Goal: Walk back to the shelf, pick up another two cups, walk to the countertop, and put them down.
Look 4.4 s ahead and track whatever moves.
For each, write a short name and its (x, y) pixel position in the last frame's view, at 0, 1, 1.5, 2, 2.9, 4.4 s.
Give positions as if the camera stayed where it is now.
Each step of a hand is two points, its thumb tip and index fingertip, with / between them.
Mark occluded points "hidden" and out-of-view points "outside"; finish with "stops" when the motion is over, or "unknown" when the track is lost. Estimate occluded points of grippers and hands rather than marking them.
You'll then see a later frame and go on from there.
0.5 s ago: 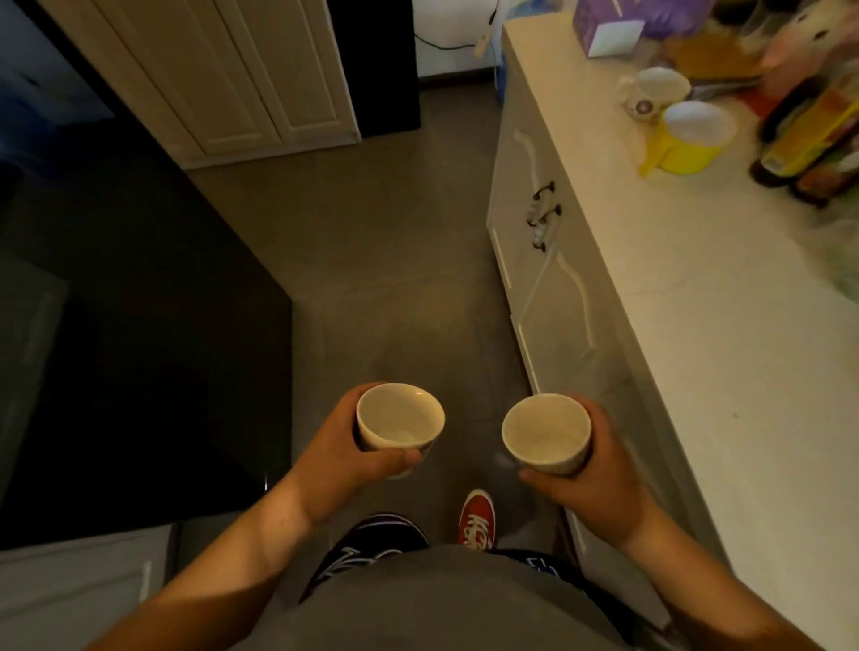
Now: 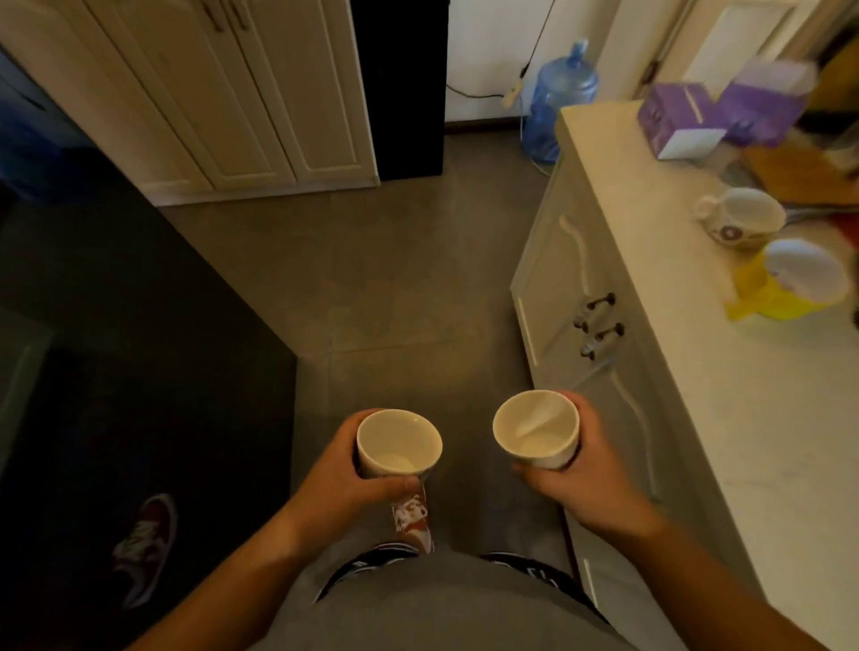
white cup: (399, 448) (616, 195) (643, 163) (661, 176) (671, 226) (671, 230)
white cup: (537, 431) (707, 234) (713, 190) (702, 211) (717, 244) (709, 283)
left hand: (417, 487)/(393, 416) (633, 195)/(628, 170) (645, 160)/(668, 135) (654, 178)/(691, 146) (661, 232)/(703, 196) (628, 220)/(657, 194)
right hand: (510, 476)/(540, 398) (668, 243)/(723, 219) (670, 191)/(748, 180) (661, 204)/(737, 213) (675, 231)/(751, 250) (670, 266)/(745, 293)

